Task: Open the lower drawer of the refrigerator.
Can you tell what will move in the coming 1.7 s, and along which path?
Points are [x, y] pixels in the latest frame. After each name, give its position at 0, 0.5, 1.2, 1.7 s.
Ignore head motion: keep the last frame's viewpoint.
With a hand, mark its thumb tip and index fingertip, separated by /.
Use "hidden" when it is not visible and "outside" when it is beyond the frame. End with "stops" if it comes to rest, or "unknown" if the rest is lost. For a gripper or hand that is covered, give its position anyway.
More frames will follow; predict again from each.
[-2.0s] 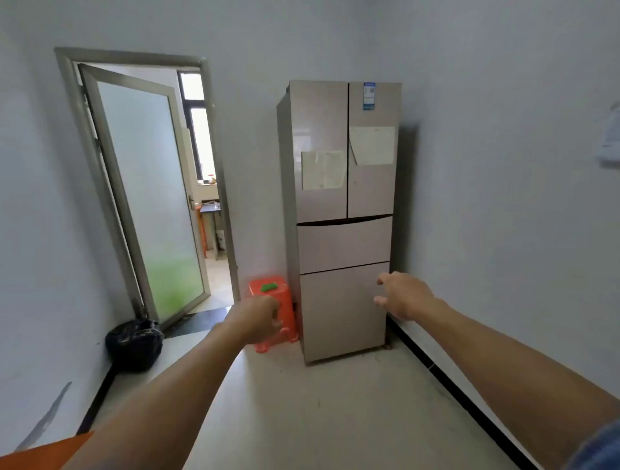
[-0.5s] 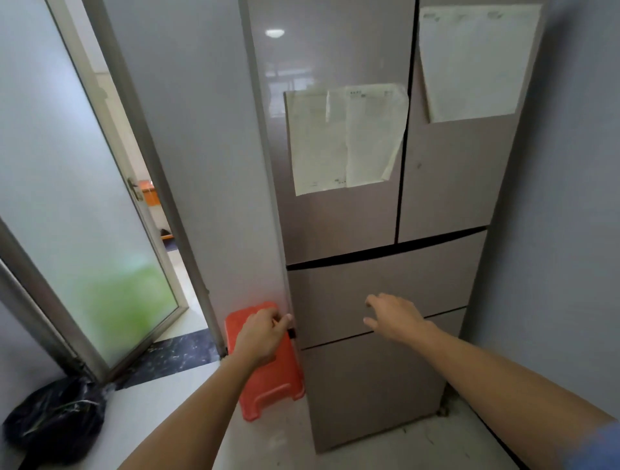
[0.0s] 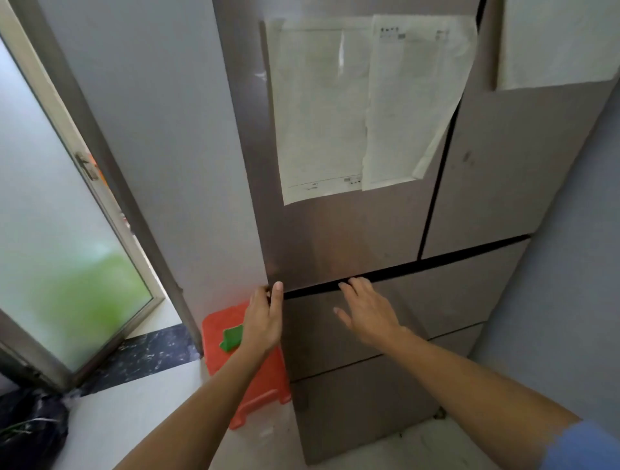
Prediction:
refrigerator compartment door: [402, 308] [400, 311] [460, 361] [597, 456]
left hand: [279, 281]/[279, 296] [275, 286]/[280, 305] [387, 406]/[387, 447] [542, 436]/[523, 446]
right hand: [334, 305]/[342, 281] [336, 312]/[346, 297] [505, 411]/[499, 417] outside

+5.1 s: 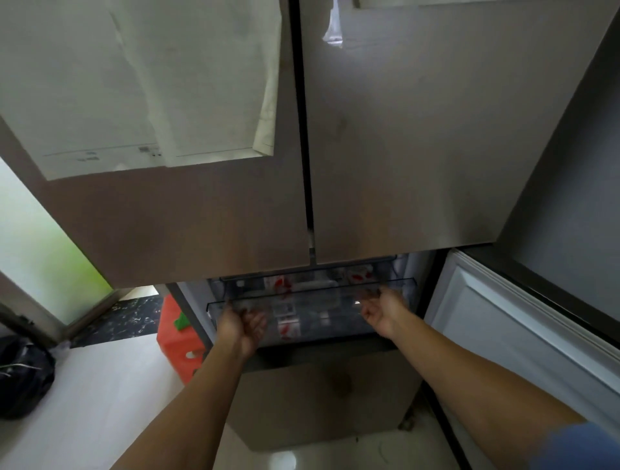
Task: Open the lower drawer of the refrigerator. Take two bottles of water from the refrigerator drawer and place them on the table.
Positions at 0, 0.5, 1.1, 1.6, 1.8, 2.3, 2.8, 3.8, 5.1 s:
clear plastic drawer: [312, 312] [311, 351] [318, 365] stops
water bottle with red label: hidden [266, 414] [266, 414] [266, 414] [252, 420] [283, 395] [312, 335] outside hidden
water bottle with red label: hidden [274, 361] [274, 361] [274, 361] [274, 361] [274, 361] [265, 354] [249, 341] hidden
left hand: [233, 300]/[249, 304] [214, 383]/[247, 389] [214, 423]/[247, 426] [197, 445]/[202, 454] [184, 434]/[191, 444] [226, 380]/[226, 387] [247, 331]/[258, 349] [122, 406]/[114, 436] unknown
right hand: [375, 287]/[367, 287] [396, 363]/[390, 362] [405, 406]/[395, 418] [317, 401]/[333, 381] [311, 399]/[329, 387] [309, 388]/[323, 361] [329, 313]/[329, 328] [224, 376]/[231, 347] unknown

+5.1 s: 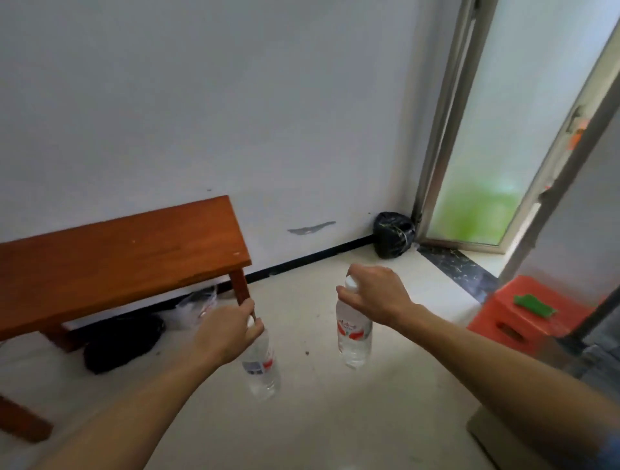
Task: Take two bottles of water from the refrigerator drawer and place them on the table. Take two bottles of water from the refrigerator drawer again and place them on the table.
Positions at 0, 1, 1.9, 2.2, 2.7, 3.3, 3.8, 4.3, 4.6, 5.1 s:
water bottle with red label: [259, 360] outside outside outside outside outside hidden hidden hidden hidden
water bottle with red label: [354, 328] [51, 247] outside outside outside outside hidden hidden hidden hidden
left hand: [266, 316]/[256, 317] outside outside outside outside outside [23, 234]/[34, 232] [79, 380]/[100, 372] [176, 464]/[195, 456] [427, 465]/[433, 460]
right hand: [334, 284]/[349, 278] [36, 232]/[54, 226] outside outside outside outside [32, 247]/[52, 236] [49, 446]/[83, 441] outside outside

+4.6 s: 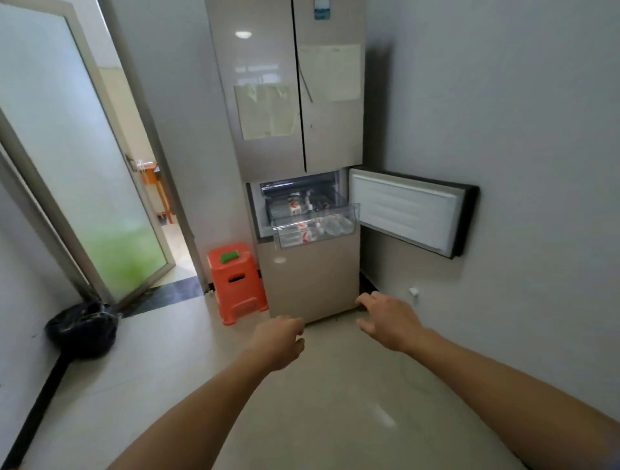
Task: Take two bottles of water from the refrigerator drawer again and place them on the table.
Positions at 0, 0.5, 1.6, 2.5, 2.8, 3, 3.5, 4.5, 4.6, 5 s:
water bottle with red label: hidden [292, 209] [292, 209] [291, 203] [286, 202] [285, 199] [286, 192] [250, 221] [233, 242] [115, 406]
water bottle with red label: hidden hidden [325, 215] [325, 215] [325, 215] [326, 213] [332, 201] [291, 190] [277, 205] [173, 302]
left hand: [304, 337]/[300, 332] [313, 248]/[311, 249] [304, 200]/[303, 198] [306, 204]/[304, 198] [300, 200]/[296, 198] [297, 196]/[293, 195] [297, 194]/[293, 191] [247, 198]/[234, 208] [227, 217]/[214, 228] [94, 369]/[84, 387]
right hand: [356, 317]/[357, 300] [355, 236]/[357, 228] [329, 197]/[330, 194] [315, 207]/[319, 210] [311, 212]/[315, 212] [311, 204]/[318, 207] [329, 192]/[335, 195] [273, 185]/[276, 189] [255, 202]/[257, 204] [142, 301]/[145, 298]

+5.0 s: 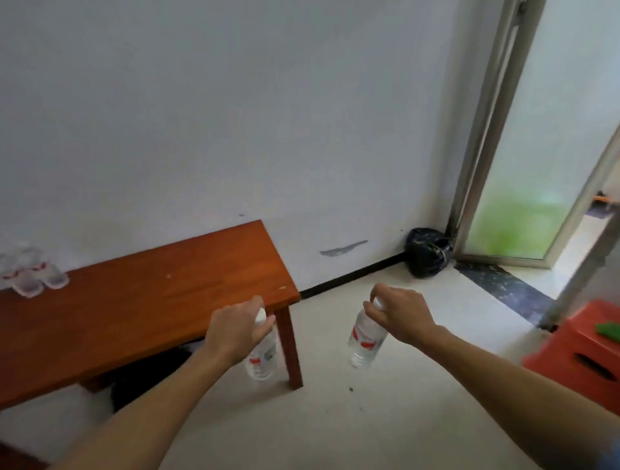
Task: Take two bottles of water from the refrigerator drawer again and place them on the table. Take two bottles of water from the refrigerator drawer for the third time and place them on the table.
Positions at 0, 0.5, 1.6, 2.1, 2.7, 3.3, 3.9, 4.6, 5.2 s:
water bottle with red label: [261, 349] [108, 368] outside [9, 287] [15, 286] stops
water bottle with red label: [367, 335] [200, 307] [55, 270] [56, 269] [64, 267] stops
left hand: [276, 314]/[261, 318] [106, 323]/[91, 332] outside outside outside [86, 271]/[94, 268] [240, 350]/[253, 343] [581, 451]/[577, 438] outside
right hand: [362, 300]/[373, 298] [179, 275]/[194, 274] [23, 246]/[36, 242] [25, 248]/[35, 244] [33, 250]/[45, 240] [114, 287]/[133, 277] [270, 436]/[303, 430] outside outside

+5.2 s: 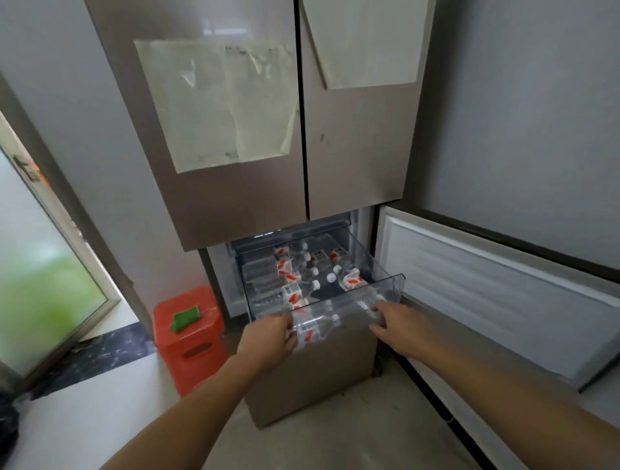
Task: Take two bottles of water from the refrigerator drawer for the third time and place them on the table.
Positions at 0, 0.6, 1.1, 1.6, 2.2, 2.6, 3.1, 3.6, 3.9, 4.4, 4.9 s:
water bottle with red label: [279, 278] [279, 278] [279, 278] [278, 281] [271, 274] [265, 264] [228, 294] outside hidden hidden hidden
water bottle with red label: [355, 286] [355, 286] [355, 286] [363, 281] [360, 270] [343, 252] [306, 258] outside hidden hidden hidden
left hand: [298, 328]/[292, 324] [302, 277]/[298, 276] [295, 275]/[293, 271] [295, 263]/[300, 251] [295, 289]/[302, 270] [281, 255]/[274, 246] [233, 259]/[210, 268] outside unknown
right hand: [368, 324]/[371, 308] [347, 262]/[350, 255] [339, 271]/[336, 260] [338, 261]/[344, 248] [336, 257]/[344, 251] [335, 235]/[345, 235] [286, 237]/[297, 234] outside unknown

